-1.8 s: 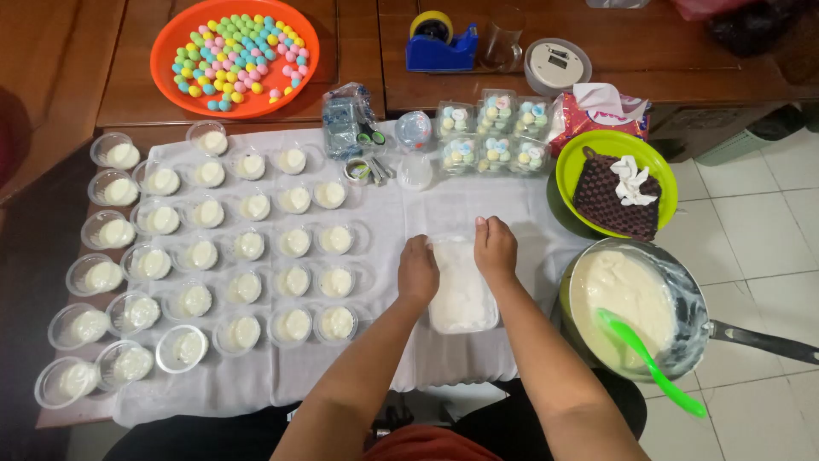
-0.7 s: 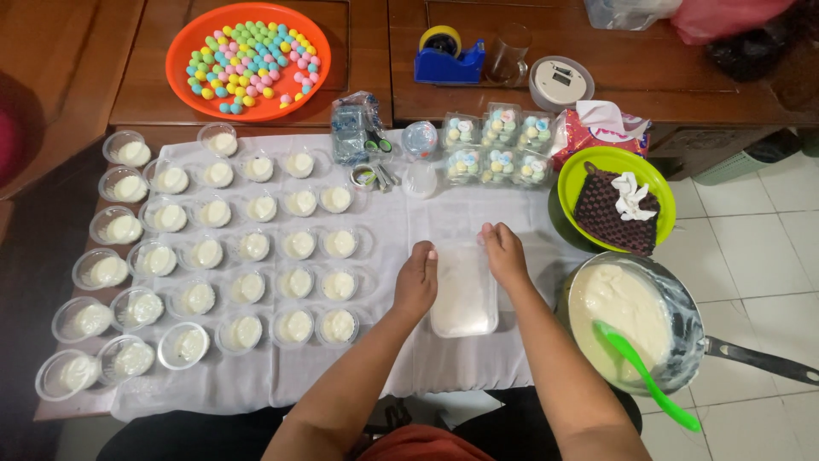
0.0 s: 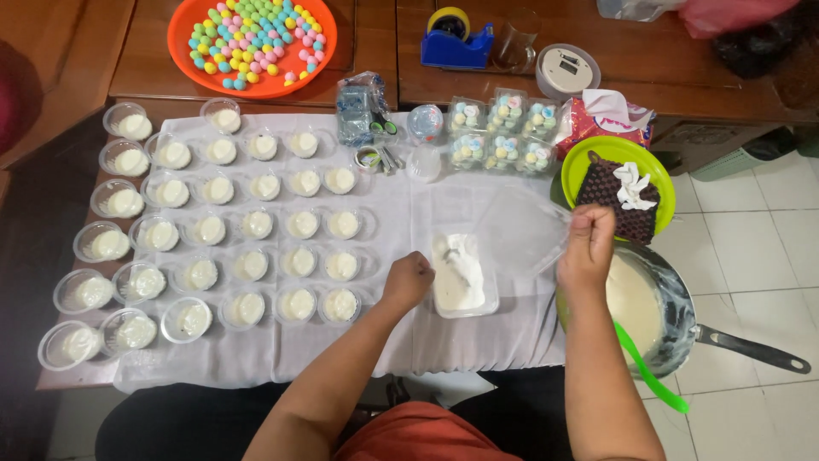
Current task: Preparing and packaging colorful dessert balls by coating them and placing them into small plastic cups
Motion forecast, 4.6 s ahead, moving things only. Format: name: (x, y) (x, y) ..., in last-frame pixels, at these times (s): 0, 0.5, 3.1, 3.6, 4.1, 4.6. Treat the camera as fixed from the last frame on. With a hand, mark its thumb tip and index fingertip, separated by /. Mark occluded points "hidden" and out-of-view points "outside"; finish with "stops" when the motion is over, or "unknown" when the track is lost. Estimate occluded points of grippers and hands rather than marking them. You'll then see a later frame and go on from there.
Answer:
orange round tray of colored balls: (252, 41) (252, 41) (279, 40) (396, 206) (385, 229) (333, 237)
clear rectangular plastic lid: (522, 233) (508, 234) (513, 247) stops
rectangular plastic tub of white powder: (463, 273) (429, 272) (435, 304) stops
left hand: (428, 270)/(424, 265) (399, 277)/(394, 274) (262, 114)/(235, 101) (342, 281)/(320, 256) (317, 299)/(323, 276) (274, 336)/(278, 299)
right hand: (544, 238)/(543, 246) (500, 265)/(506, 265) (478, 269)/(480, 258) (496, 232)/(488, 221) (480, 264)/(484, 241) (468, 261)/(468, 246)

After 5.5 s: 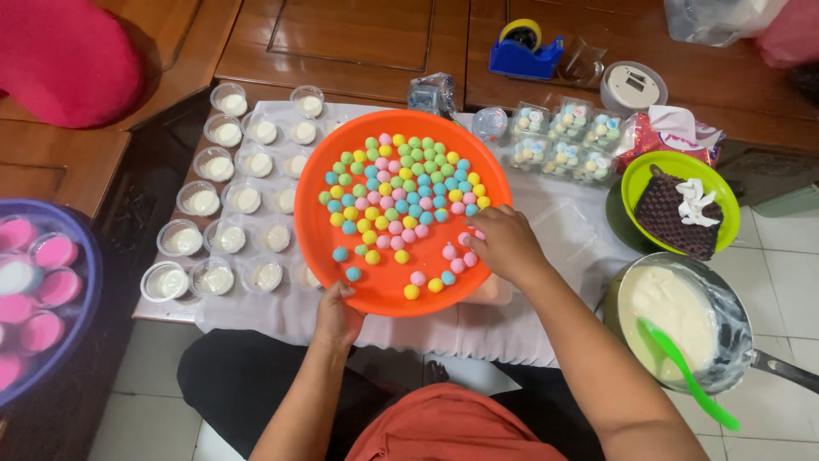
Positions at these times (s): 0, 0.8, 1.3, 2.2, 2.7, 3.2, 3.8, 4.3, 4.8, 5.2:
orange round tray of colored balls: (403, 213) (402, 211) (404, 212) (406, 212) (404, 213) (401, 214) (397, 213) (384, 213) (363, 210) (373, 207)
handful of pink dessert balls: (475, 238) (459, 249) (452, 250) hidden hidden (453, 223) (475, 218) (494, 214) (485, 247) (479, 271)
left hand: (349, 294)/(355, 267) (350, 293)/(353, 263) (352, 293)/(355, 265) (351, 293)/(355, 264) (350, 294)/(355, 265) (349, 296)/(350, 264) (347, 297)/(348, 266) (336, 297)/(337, 267) (322, 293)/(322, 264) (331, 293)/(331, 262)
right hand: (471, 242)/(468, 226) (450, 262)/(451, 245) (449, 256)/(451, 247) (450, 268)/(442, 257) (450, 267)/(439, 261) (455, 219)/(448, 211) (459, 274)/(458, 260) (489, 202)/(488, 211) (475, 268)/(483, 259) (473, 218)/(478, 209)

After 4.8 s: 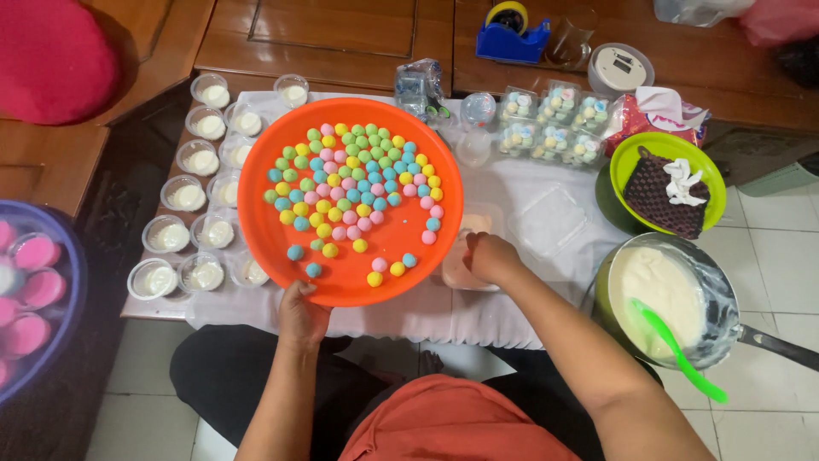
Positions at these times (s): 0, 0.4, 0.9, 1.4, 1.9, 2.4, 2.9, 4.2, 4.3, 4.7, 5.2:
orange round tray of colored balls: (351, 202) (361, 199) (379, 202) (381, 202) (373, 200) (372, 199) (360, 199) (379, 198) (380, 199) (383, 199) (387, 202)
handful of pink dessert balls: (476, 237) (471, 261) hidden hidden hidden hidden hidden hidden hidden hidden hidden
handful of pink dessert balls: hidden hidden hidden (447, 215) (458, 191) (437, 248) (478, 240) hidden hidden hidden hidden
handful of pink dessert balls: hidden hidden hidden hidden hidden hidden hidden (435, 212) (436, 213) (448, 194) (406, 218)
left hand: (311, 289)/(310, 259) (321, 288)/(320, 257) (334, 290)/(332, 257) (335, 290)/(332, 256) (329, 289)/(329, 256) (327, 289)/(328, 256) (321, 289)/(321, 256) (332, 289)/(330, 256) (333, 290)/(330, 256) (334, 288)/(335, 257) (336, 291)/(337, 258)
right hand: (466, 258)/(475, 248) (463, 208)/(468, 198) (454, 212)/(457, 198) (449, 216)/(451, 206) (462, 173)/(450, 172) (441, 257)/(444, 246) (480, 249)/(491, 242) (437, 222)/(433, 213) (442, 222)/(435, 214) (430, 191)/(432, 184) (411, 226)/(410, 212)

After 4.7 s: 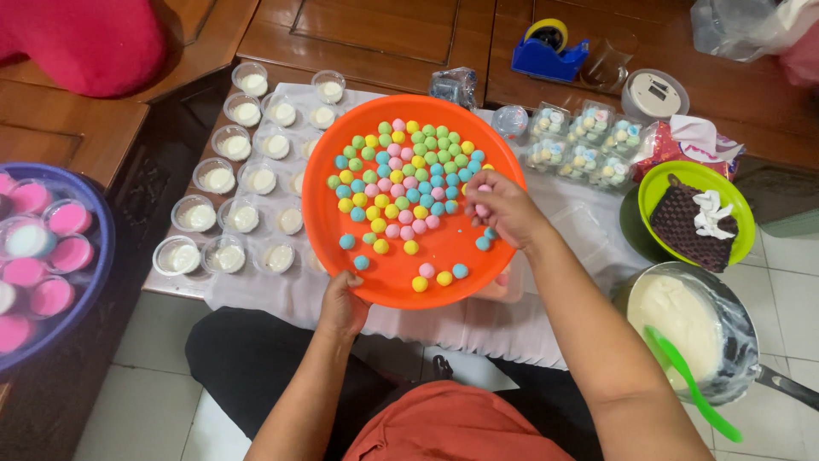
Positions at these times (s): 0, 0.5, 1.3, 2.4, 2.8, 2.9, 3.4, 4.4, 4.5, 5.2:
orange round tray of colored balls: (413, 201) (418, 204) (390, 200) (417, 201) (418, 201) (417, 201) (399, 198) (408, 202) (408, 203) (385, 199)
handful of pink dessert balls: (482, 202) (437, 221) hidden hidden hidden hidden hidden hidden hidden hidden
handful of pink dessert balls: hidden hidden hidden (481, 203) (447, 249) (440, 261) (527, 209) hidden hidden hidden
handful of blue dessert balls: hidden hidden hidden hidden hidden hidden (469, 238) (447, 273) (450, 275) (484, 277)
left hand: (358, 282)/(360, 253) (360, 286)/(362, 254) (342, 284)/(341, 252) (359, 281)/(363, 252) (360, 282)/(364, 254) (359, 282)/(363, 254) (346, 284)/(346, 252) (348, 284)/(350, 253) (350, 285)/(350, 253) (333, 286)/(333, 253)
right hand: (466, 197)/(468, 190) (441, 230)/(441, 216) (504, 220)/(506, 211) (488, 203)/(482, 196) (440, 266)/(437, 250) (439, 274)/(434, 257) (512, 222)/(513, 211) (437, 286)/(445, 276) (437, 285)/(448, 278) (501, 263)/(504, 261)

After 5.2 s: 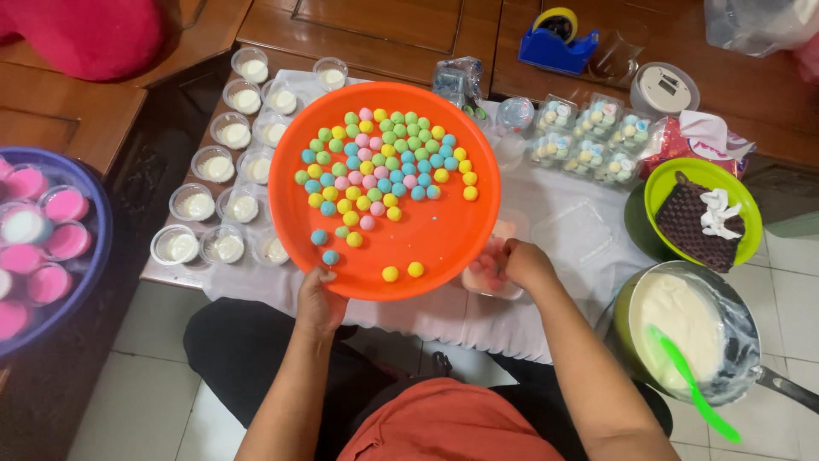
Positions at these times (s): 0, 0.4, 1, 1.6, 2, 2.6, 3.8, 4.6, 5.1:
orange round tray of colored balls: (384, 191) (401, 201) (417, 210) (419, 210) (420, 207) (414, 208) (409, 206) (381, 199) (418, 205)
handful of blue dessert balls: (484, 271) (502, 272) hidden hidden hidden hidden hidden hidden hidden
handful of blue dessert balls: hidden hidden hidden (482, 207) (490, 198) (472, 192) hidden hidden hidden
left hand: (330, 279)/(331, 245) (340, 285)/(342, 250) (349, 288)/(354, 257) (350, 290)/(356, 257) (349, 287)/(356, 253) (347, 285)/(352, 252) (343, 286)/(346, 251) (321, 285)/(322, 248) (347, 284)/(350, 249)
right hand: (502, 256)/(505, 254) (492, 200)/(493, 175) (485, 221)/(481, 187) (493, 229)/(478, 205) (491, 218)/(485, 197) (487, 221)/(466, 207) (467, 191)/(481, 188) (509, 230)/(507, 221) (439, 234)/(442, 208)

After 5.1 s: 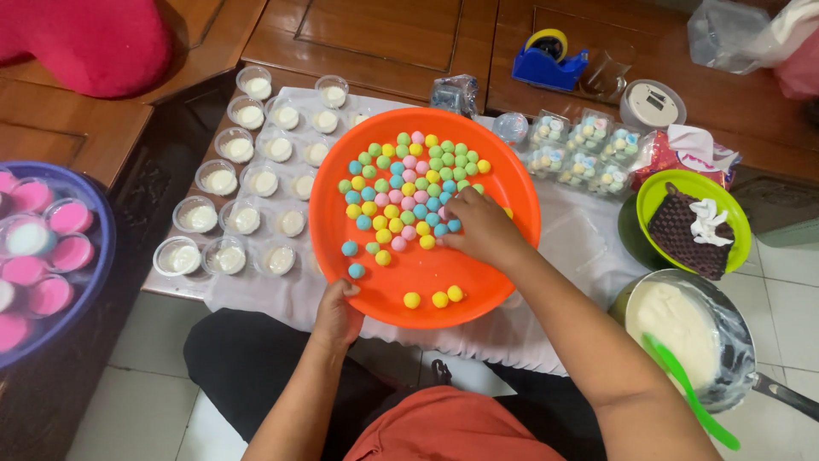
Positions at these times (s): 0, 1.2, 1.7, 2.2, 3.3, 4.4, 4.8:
orange round tray of colored balls: (425, 218) (431, 224) (408, 213) (375, 200) (439, 226) (397, 213) (412, 220)
handful of blue dessert balls: (450, 225) (456, 230) (510, 197) (502, 259) hidden hidden hidden
left hand: (354, 293)/(357, 259) (359, 294)/(365, 262) (340, 290)/(344, 259) (316, 286)/(316, 250) (360, 293)/(367, 266) (331, 292)/(332, 256) (340, 292)/(344, 260)
right hand: (445, 246)/(449, 220) (459, 242)/(455, 229) (509, 204)/(514, 187) (506, 248)/(515, 238) (473, 228)/(472, 215) (495, 236)/(492, 212) (490, 257)/(488, 243)

